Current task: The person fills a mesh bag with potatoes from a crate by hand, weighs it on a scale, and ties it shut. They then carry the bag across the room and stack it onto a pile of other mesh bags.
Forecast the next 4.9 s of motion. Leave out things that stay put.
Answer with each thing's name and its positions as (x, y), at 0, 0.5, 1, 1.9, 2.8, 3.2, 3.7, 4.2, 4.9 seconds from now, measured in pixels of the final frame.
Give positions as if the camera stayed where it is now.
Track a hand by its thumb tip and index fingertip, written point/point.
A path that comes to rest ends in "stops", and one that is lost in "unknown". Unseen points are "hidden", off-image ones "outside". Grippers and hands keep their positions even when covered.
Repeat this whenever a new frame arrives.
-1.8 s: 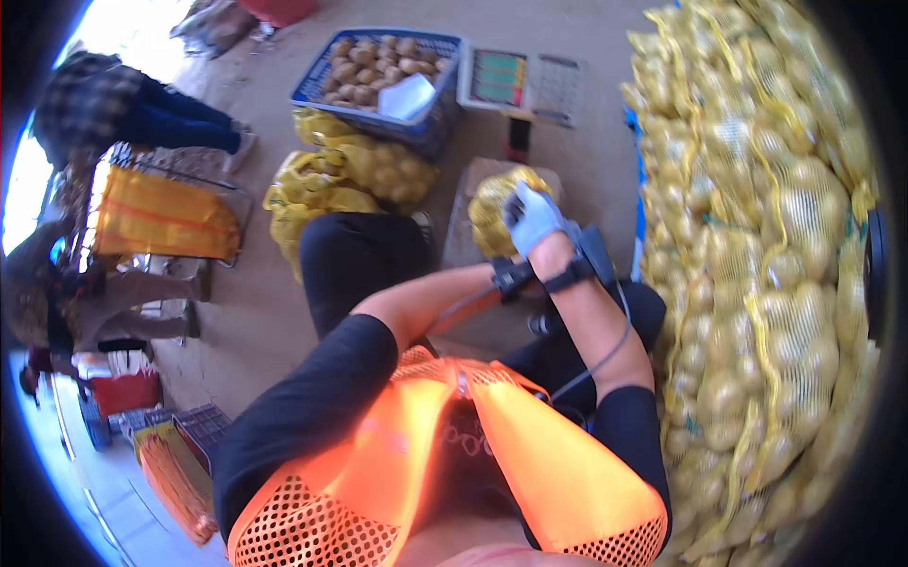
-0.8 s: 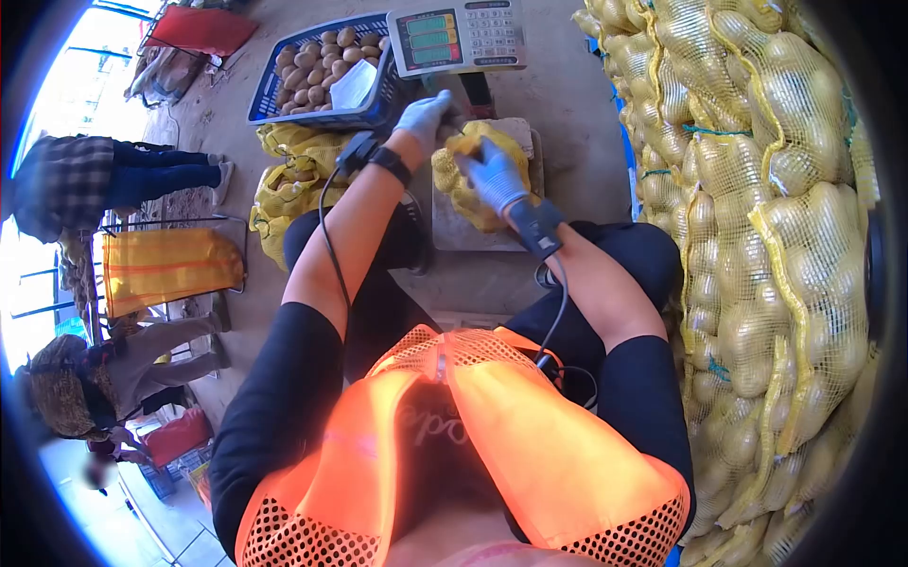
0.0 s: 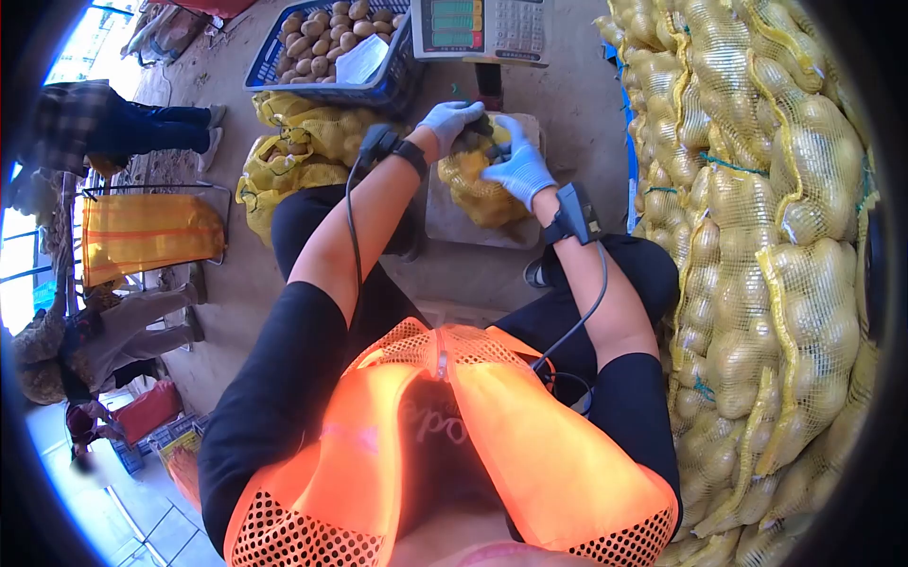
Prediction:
yellow mesh bag of potatoes: (482, 181) (489, 174) (511, 188) (488, 154) (482, 185) (459, 212) (459, 212) hidden hidden
left hand: (485, 106)/(485, 118) (443, 139)/(435, 163) (509, 158)/(505, 147) (488, 146)/(499, 144) (470, 180)/(467, 191) (464, 251)/(464, 278) (407, 181)/(449, 180) unknown
right hand: (481, 170)/(493, 127) (500, 133)/(498, 134) (498, 153)/(488, 140) (489, 136)/(489, 133) (471, 144)/(476, 149) (473, 162)/(481, 175) (448, 128)/(464, 184) unknown

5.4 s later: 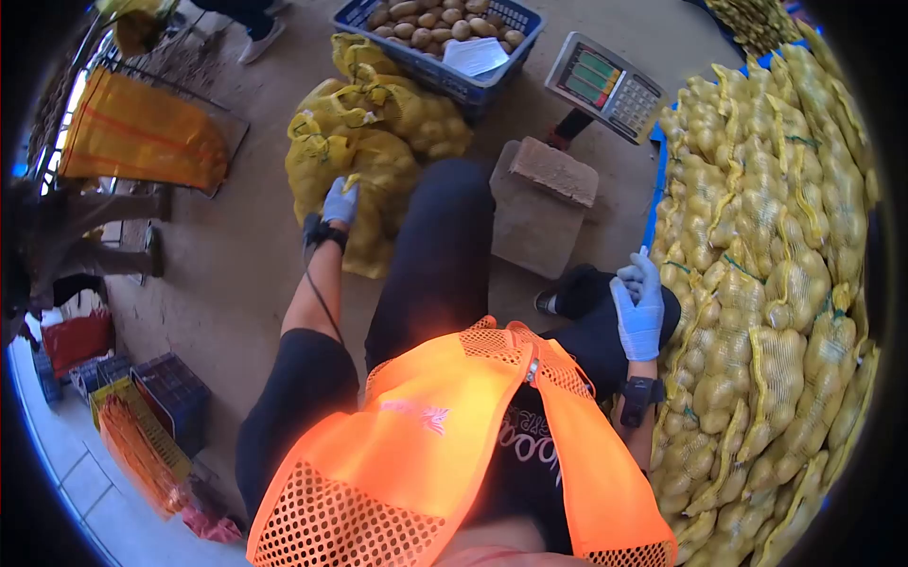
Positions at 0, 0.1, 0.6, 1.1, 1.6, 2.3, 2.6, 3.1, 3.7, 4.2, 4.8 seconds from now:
yellow mesh bag of potatoes with green drawstring: (360, 227) (364, 230) (332, 256) (538, 153) (597, 218) (600, 205) (708, 234) (708, 234) (607, 204) (615, 205) (596, 188)
left hand: (356, 184)/(348, 182) (348, 199)/(345, 203) (211, 162)/(223, 155) outside (620, 152)/(620, 152) (575, 165)/(565, 147) (634, 242)/(638, 237) (677, 310)/(692, 319) (614, 211)/(612, 203) (621, 192)/(627, 188) (577, 176)/(591, 137)
right hand: (615, 284)/(632, 258) (608, 285)/(626, 259) (580, 301)/(589, 279) (569, 256)/(545, 231) (613, 222)/(584, 215) (630, 218)/(618, 223) (705, 243)/(687, 263) (653, 282)/(607, 305) (612, 191)/(609, 186) (622, 193)/(626, 175) (656, 189)/(668, 184)

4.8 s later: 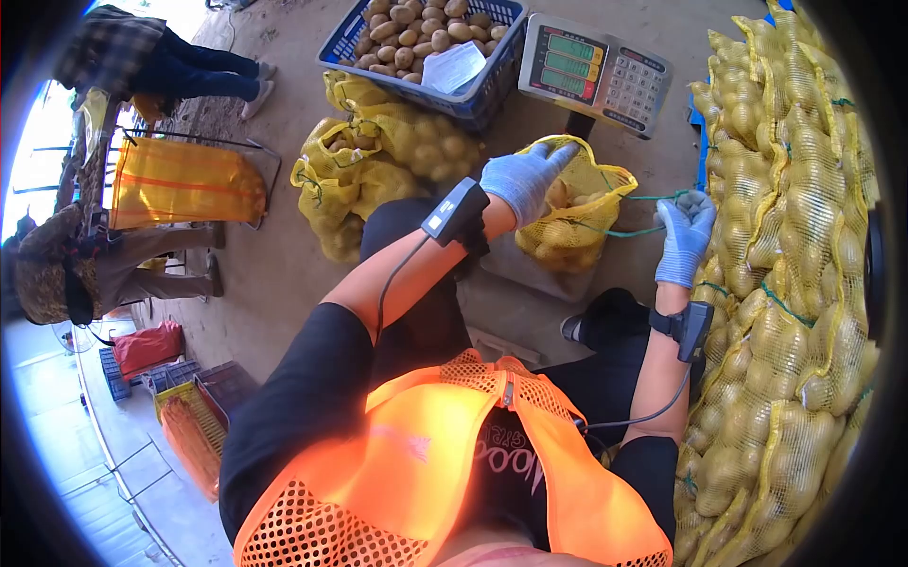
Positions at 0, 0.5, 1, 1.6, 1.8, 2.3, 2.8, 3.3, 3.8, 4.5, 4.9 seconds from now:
yellow mesh bag of potatoes with green drawstring: (570, 213) (575, 196) (579, 191) (572, 198) (570, 189) (576, 185) (578, 183) (586, 178) (580, 230) (586, 220) (569, 207)
handful of potatoes: hidden hidden hidden hidden hidden (438, 20) (414, 38) (492, 34) (579, 224) hidden hidden
potato: hidden hidden hidden hidden hidden hidden hidden hidden hidden (573, 189) (531, 114)
left hand: (547, 199)/(561, 146) (558, 217)/(594, 175) (589, 214)/(617, 156) (449, 46)/(433, 34) (421, 52)/(404, 37) (469, 31)/(447, 22) (430, 36)/(411, 34) outside/(501, 14) (588, 203)/(586, 196) (606, 172)/(605, 179) (535, 87)/(544, 93)
right hand: (661, 201)/(681, 191) (607, 196)/(620, 173) (623, 206)/(623, 182) (612, 208)/(610, 193) (614, 199)/(611, 192) (619, 180)/(615, 177) (619, 179)/(612, 178) (647, 179)/(617, 164) (644, 217)/(627, 209) (654, 205)/(637, 202) (716, 202)/(720, 198)

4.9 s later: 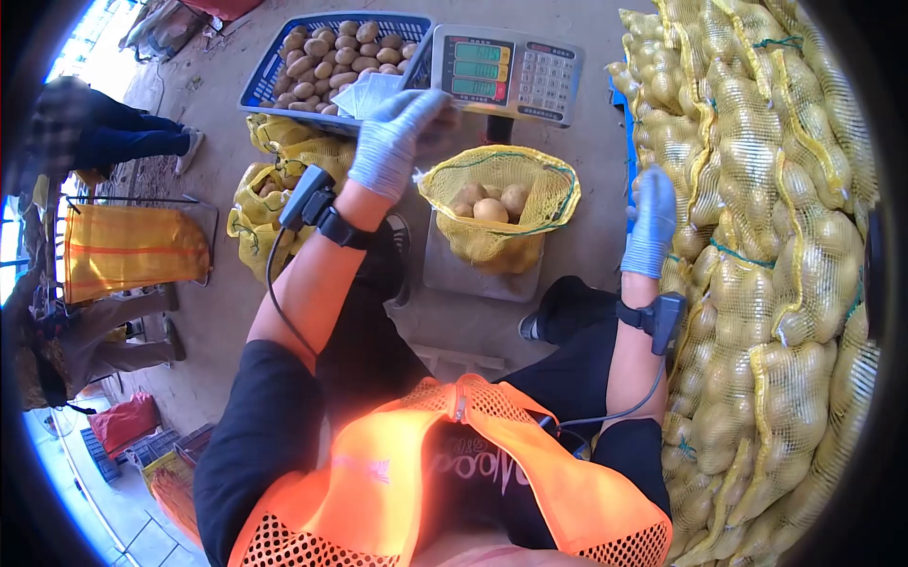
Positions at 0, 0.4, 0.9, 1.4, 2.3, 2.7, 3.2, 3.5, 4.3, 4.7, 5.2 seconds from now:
yellow mesh bag of potatoes with green drawstring: (495, 210) (495, 210) (499, 205) (493, 184) (497, 194) (494, 195) (520, 215) (521, 237) (516, 300) (508, 283) (502, 232)
potato: (437, 125) (392, 128) (460, 175) hidden hidden hidden hidden hidden hidden hidden hidden
potato: hidden hidden hidden hidden hidden (332, 80) (534, 211) (536, 217) hidden hidden hidden
left hand: (436, 97)/(448, 101) (408, 99)/(406, 102) (482, 185)/(484, 152) (344, 75)/(334, 73) (368, 79)/(365, 73) (349, 80)/(335, 81) (511, 246)/(535, 232) (505, 217)/(508, 206) (514, 269)/(514, 234) (653, 205)/(645, 225) (438, 195)/(434, 199)
right hand: (644, 171)/(649, 167) (609, 181)/(618, 168) (543, 214)/(548, 174) (538, 209)/(549, 174) (541, 212)/(546, 185) (538, 212)/(543, 185) (555, 226)/(562, 188) (564, 226)/(576, 194) (618, 292)/(616, 319) (512, 241)/(531, 194) (531, 193)/(529, 201)

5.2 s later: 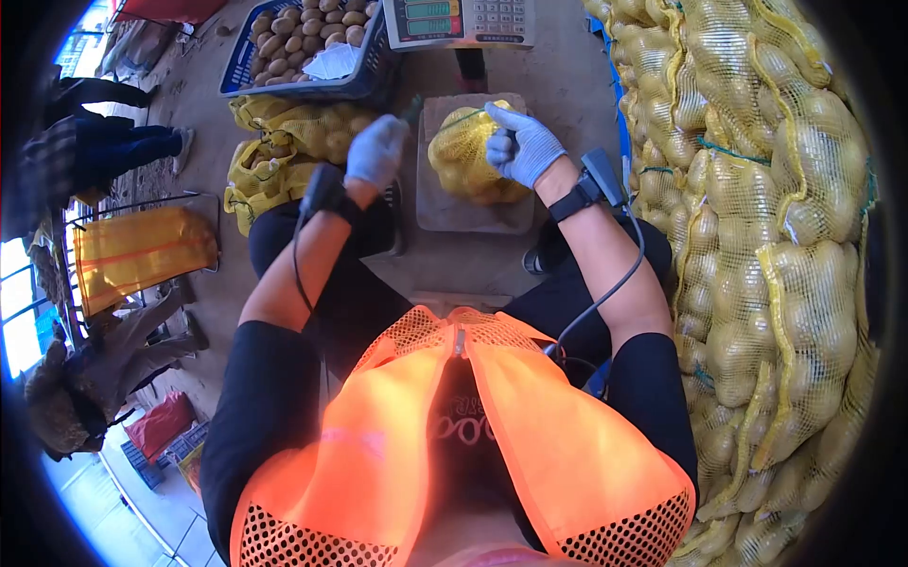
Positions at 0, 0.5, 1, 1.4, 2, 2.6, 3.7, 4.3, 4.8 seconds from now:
yellow mesh bag of potatoes with green drawstring: (475, 156) (477, 152) (507, 161) (488, 157) (481, 164) (474, 157) (474, 166) (477, 157) (476, 140)
left hand: (405, 129)/(403, 135) (510, 136)/(506, 128) (511, 145)/(513, 116) (490, 88)/(494, 94) (478, 98)/(474, 94) (420, 104)/(423, 110) (461, 128)/(458, 123) (490, 139)/(490, 138) (474, 138)/(475, 145)
right hand: (493, 110)/(492, 118) (461, 134)/(468, 128) (450, 153)/(450, 139) (472, 149)/(470, 140) (462, 124)/(465, 140) (480, 120)/(487, 125) (486, 151)/(477, 125) (491, 111)/(493, 115) (476, 119)/(475, 127)

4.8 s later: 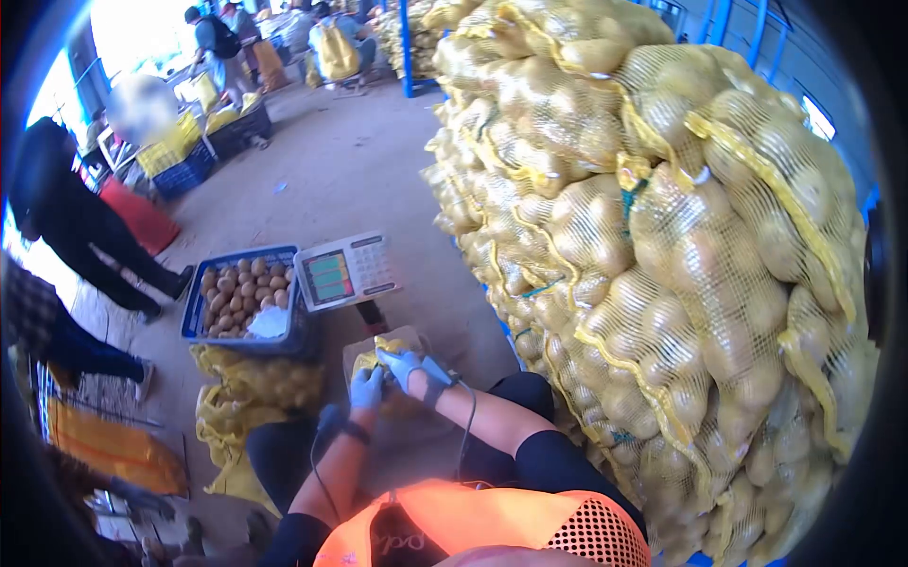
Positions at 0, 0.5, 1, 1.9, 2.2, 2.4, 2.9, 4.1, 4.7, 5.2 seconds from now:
yellow mesh bag of potatoes with green drawstring: (383, 369) (388, 403) (392, 416) hidden hidden hidden hidden hidden hidden hidden
yellow mesh bag of potatoes: (241, 475) (241, 475) (241, 475) (241, 475) (241, 475) (241, 475) (241, 475) (255, 518) (287, 398) (397, 380)
left hand: (379, 367)/(382, 372) (374, 417)/(380, 427) (336, 405)/(394, 377) (285, 450)/(297, 450) (244, 487)/(249, 486) (276, 494)/(284, 493) (264, 480)/(270, 478) (214, 503)/(211, 484) (196, 408)/(212, 366) (387, 380)/(395, 370)
right hand: (378, 353)/(380, 359) (350, 395)/(353, 392) (371, 400)/(406, 311) unknown

